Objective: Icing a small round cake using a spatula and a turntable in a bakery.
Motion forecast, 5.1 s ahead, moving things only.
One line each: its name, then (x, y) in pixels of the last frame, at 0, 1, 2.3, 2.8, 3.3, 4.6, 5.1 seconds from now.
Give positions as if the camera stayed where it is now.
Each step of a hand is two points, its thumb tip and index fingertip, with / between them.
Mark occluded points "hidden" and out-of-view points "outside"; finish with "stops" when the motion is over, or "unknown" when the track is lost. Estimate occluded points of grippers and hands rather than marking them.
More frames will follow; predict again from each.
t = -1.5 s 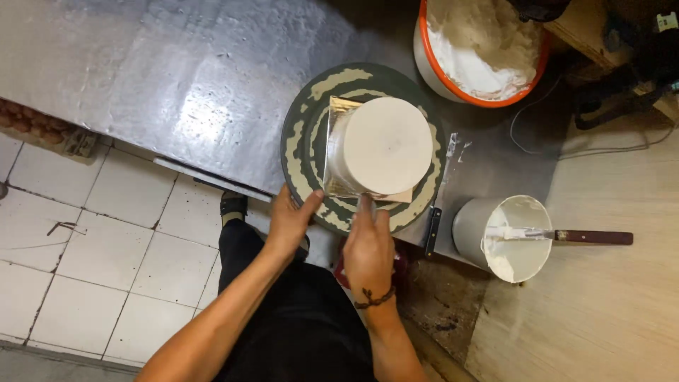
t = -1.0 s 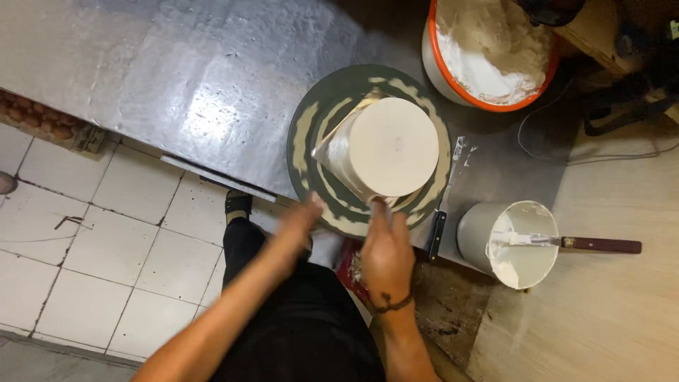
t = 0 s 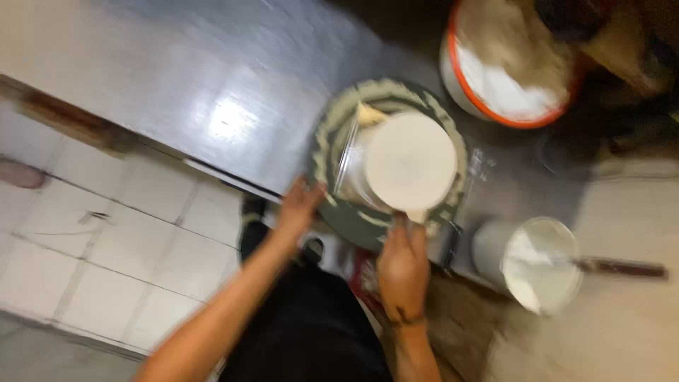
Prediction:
white iced round cake on gold board: (404, 162) (404, 162) (377, 186) (211, 92) outside outside outside
worn grey-green cake turntable: (388, 164) (416, 161) stops
small clear plastic scraper: (399, 218) (352, 263) hidden hidden hidden hidden hidden
left hand: (321, 185)/(311, 178) (347, 236)/(356, 229) (316, 181)/(324, 175) unknown
right hand: (391, 234)/(400, 213) (367, 238)/(368, 216) unknown

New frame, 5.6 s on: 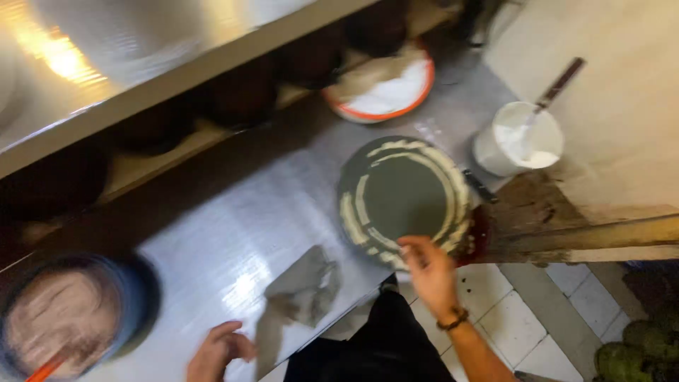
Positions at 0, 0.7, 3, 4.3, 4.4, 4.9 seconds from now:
worn grey-green cake turntable: (405, 202) (275, 285) stops
orange-rimmed bowl of white icing: (380, 85) (380, 85) (359, 164) (361, 187) (365, 186) (377, 185)
wooden-handled icing spatula: (544, 102) (544, 102) (585, 104) (548, 161) (613, 151) (540, 157)
right hand: (405, 251)/(401, 242) (566, 170)/(536, 172) (646, 124)/(624, 103) (574, 174)/(557, 165) (631, 174)/(624, 158) (570, 177)/(565, 163)

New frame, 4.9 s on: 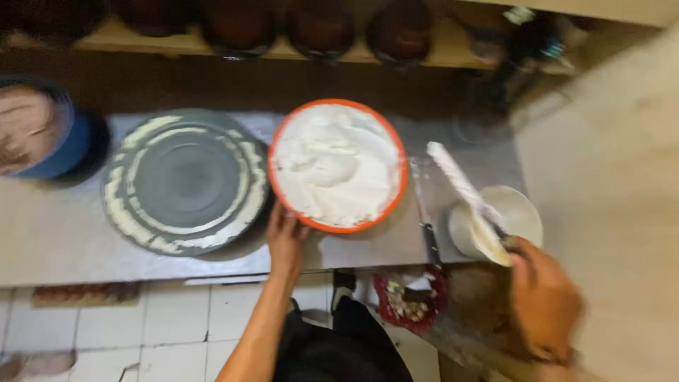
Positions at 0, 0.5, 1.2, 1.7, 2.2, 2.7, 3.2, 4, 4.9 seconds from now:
wooden-handled icing spatula: (483, 210) (360, 167) (365, 189) (357, 197) (513, 246) (565, 261) (358, 197) (353, 204) (550, 267)
right hand: (512, 256)/(516, 240) (377, 182)/(377, 170) (374, 198)/(375, 186) (373, 215)/(369, 204) (548, 298)/(546, 276) (603, 305)/(600, 290) (370, 217)/(367, 196) (364, 222)/(367, 205) (592, 283)/(582, 275)

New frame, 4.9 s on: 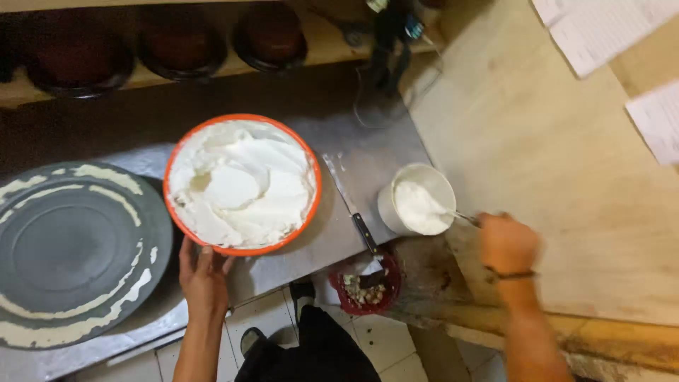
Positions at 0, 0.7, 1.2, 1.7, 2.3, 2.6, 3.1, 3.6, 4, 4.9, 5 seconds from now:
wooden-handled icing spatula: (454, 214) (281, 196) (264, 203) (277, 204) (427, 210) (460, 218) (473, 185) (314, 205) (291, 214) (469, 199) (482, 196)
left hand: (208, 244)/(189, 228) (215, 242)/(201, 228) (214, 241)/(200, 228) (214, 242)/(200, 228) (210, 247)/(195, 233) (213, 248)/(195, 230) (216, 247)/(199, 234) (218, 244)/(204, 229) (216, 242)/(203, 228) (210, 249)/(191, 234) (210, 248)/(192, 234)
right hand: (486, 216)/(479, 213) (296, 210)/(290, 197) (277, 217)/(278, 203) (294, 220)/(294, 203) (460, 249)/(457, 221) (481, 234)/(480, 223) (508, 216)/(509, 198) (328, 223)/(322, 204) (309, 227)/(306, 211) (502, 208)/(496, 202) (519, 208)/(517, 199)

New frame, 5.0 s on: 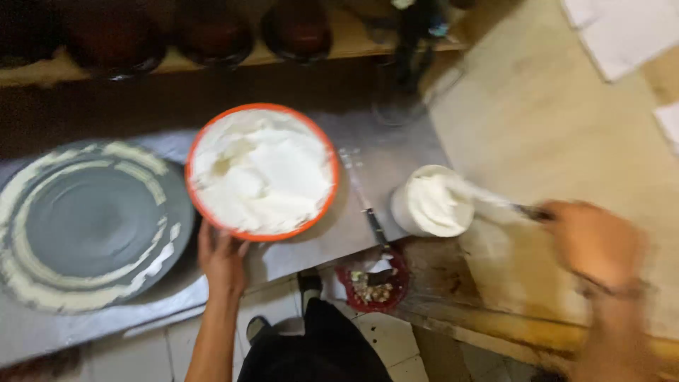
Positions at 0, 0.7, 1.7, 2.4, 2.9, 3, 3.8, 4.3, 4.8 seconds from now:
wooden-handled icing spatula: (504, 204) (303, 210) (541, 231) (424, 182) (276, 201) (272, 199) (325, 201) (482, 242) (565, 230)
right hand: (542, 219)/(540, 210) (312, 233)/(313, 213) (564, 256)/(563, 243) (464, 215)/(462, 201) (288, 212)/(290, 202) (286, 212)/(287, 202) (356, 230)/(353, 212) (514, 278)/(516, 262) (600, 267)/(599, 247)

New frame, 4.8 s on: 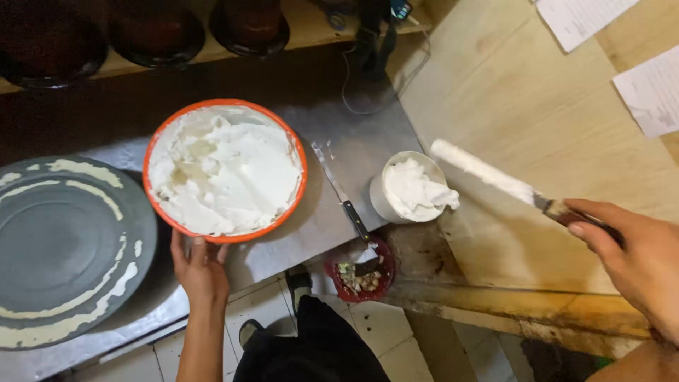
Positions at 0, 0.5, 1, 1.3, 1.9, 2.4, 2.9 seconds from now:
wooden-handled icing spatula: (530, 197) (471, 267) (436, 224) (503, 222) (308, 141) (272, 151) (275, 156)
left hand: (201, 238)/(179, 223) (197, 241)/(174, 224) (197, 239)/(172, 221) (202, 238)/(187, 226) (203, 226)/(188, 213) stops
right hand: (565, 229)/(563, 210) (486, 300)/(487, 295) (458, 268)/(463, 259) (539, 266)/(532, 245) (349, 162)/(336, 143) (293, 156)/(294, 148) (296, 170)/(296, 158)

